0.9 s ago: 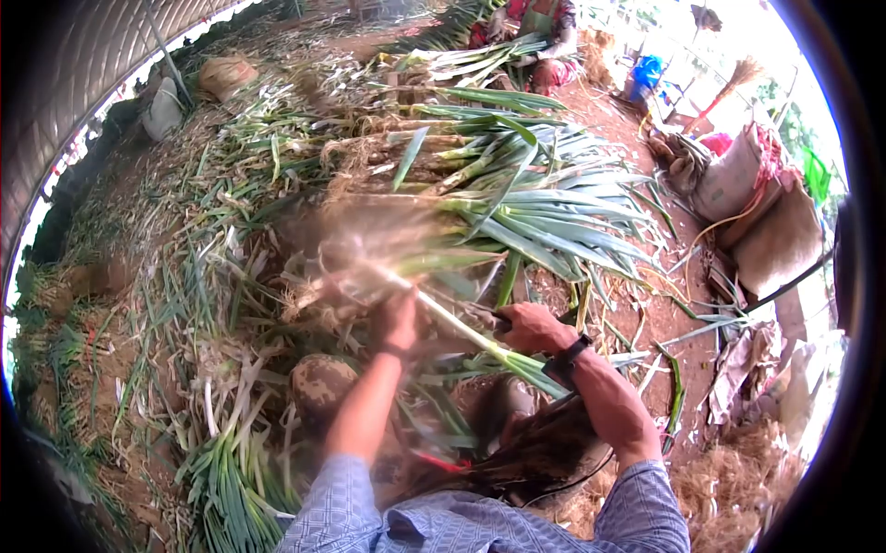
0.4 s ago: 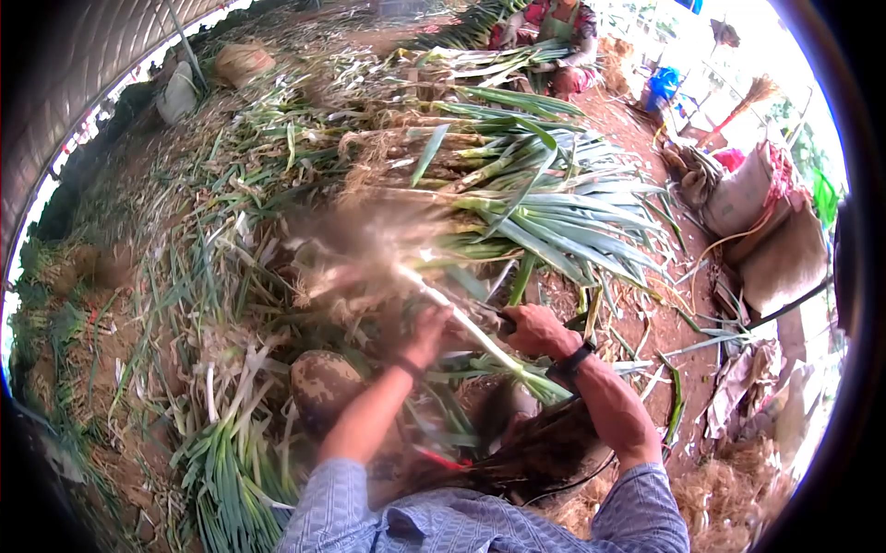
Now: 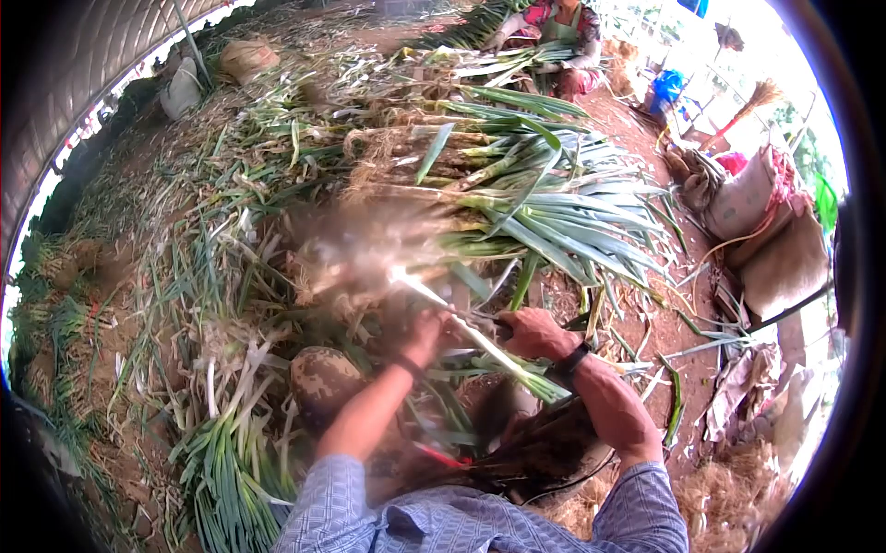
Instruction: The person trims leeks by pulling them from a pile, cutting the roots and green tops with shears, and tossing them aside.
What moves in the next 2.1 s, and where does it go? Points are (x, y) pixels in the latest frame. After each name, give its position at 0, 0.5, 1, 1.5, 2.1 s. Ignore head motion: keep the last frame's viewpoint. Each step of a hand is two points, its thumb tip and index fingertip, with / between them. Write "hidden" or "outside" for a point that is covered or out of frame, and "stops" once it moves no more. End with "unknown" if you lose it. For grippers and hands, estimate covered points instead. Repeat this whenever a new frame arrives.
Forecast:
leek with white stalk and green leaves: (478, 336) (466, 337) (446, 344) (434, 342) (202, 245)
dark hand tool with long metal tip: (493, 324) (485, 312) (477, 320) (464, 329) (510, 284)
left hand: (450, 309)/(453, 310) (442, 313)/(450, 316) (421, 316)/(428, 325) (410, 323)/(418, 323) (211, 232)/(211, 229)
right hand: (504, 334)/(505, 326) (495, 323)/(495, 320) (486, 333)/(486, 324) (473, 341)/(472, 330) (521, 313)/(528, 307)

